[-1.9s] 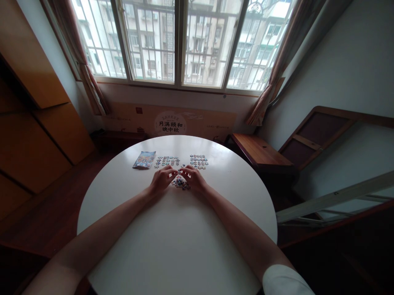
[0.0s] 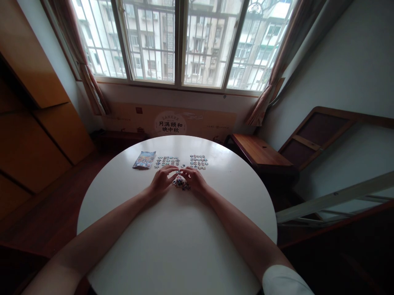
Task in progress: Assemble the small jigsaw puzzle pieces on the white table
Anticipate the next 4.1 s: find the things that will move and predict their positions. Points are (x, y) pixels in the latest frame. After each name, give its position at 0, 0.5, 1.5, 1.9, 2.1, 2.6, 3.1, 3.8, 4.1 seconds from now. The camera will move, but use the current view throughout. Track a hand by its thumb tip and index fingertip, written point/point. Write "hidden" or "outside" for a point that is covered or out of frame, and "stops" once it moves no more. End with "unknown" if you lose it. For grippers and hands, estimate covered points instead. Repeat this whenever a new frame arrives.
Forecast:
small jigsaw puzzle piece: (179, 171) (179, 173) (163, 170) (164, 170) (163, 169) (162, 169) hidden hidden hidden
left hand: (178, 175)/(180, 171) (178, 176)/(181, 175) (164, 172)/(162, 170) (175, 180)/(165, 177) (176, 180)/(165, 175) (175, 180)/(164, 173) stops

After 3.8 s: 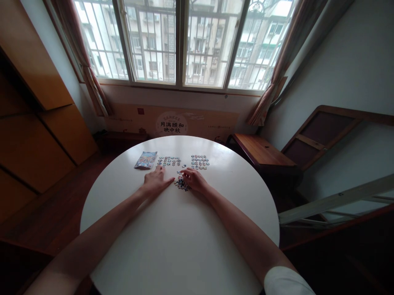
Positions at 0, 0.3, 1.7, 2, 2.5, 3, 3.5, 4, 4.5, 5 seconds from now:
left hand: (175, 177)/(166, 170) (175, 178)/(166, 171) (174, 177)/(166, 171) (174, 177)/(166, 171) (174, 177)/(167, 172) (174, 177)/(168, 170) (173, 179)/(174, 175) (174, 179)/(173, 176) (174, 178)/(175, 177) (180, 178)/(180, 175)

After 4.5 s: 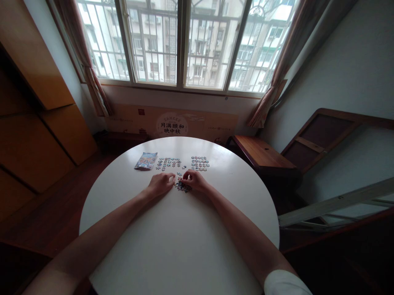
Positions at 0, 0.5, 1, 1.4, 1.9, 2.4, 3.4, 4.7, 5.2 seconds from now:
right hand: (181, 181)/(184, 181) (183, 171)/(184, 172) (182, 175)/(182, 173) (182, 174)/(182, 174) (181, 176)/(181, 176) stops

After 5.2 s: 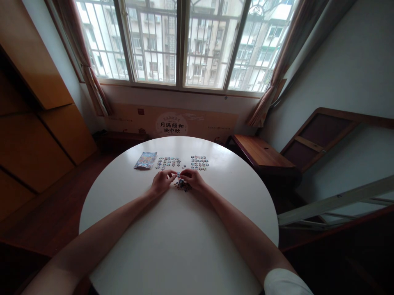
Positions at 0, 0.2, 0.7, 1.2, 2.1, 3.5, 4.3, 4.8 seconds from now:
small bluish jigsaw puzzle piece: (178, 175) (178, 174) (179, 174) (179, 174) (178, 175) (167, 172) stops
left hand: (177, 175)/(177, 174) (177, 175)/(176, 175) (176, 175)/(177, 175) (179, 177)/(177, 176) (179, 177)/(178, 177) (166, 174)/(165, 174) (173, 182)/(169, 176) (178, 184)/(169, 173)

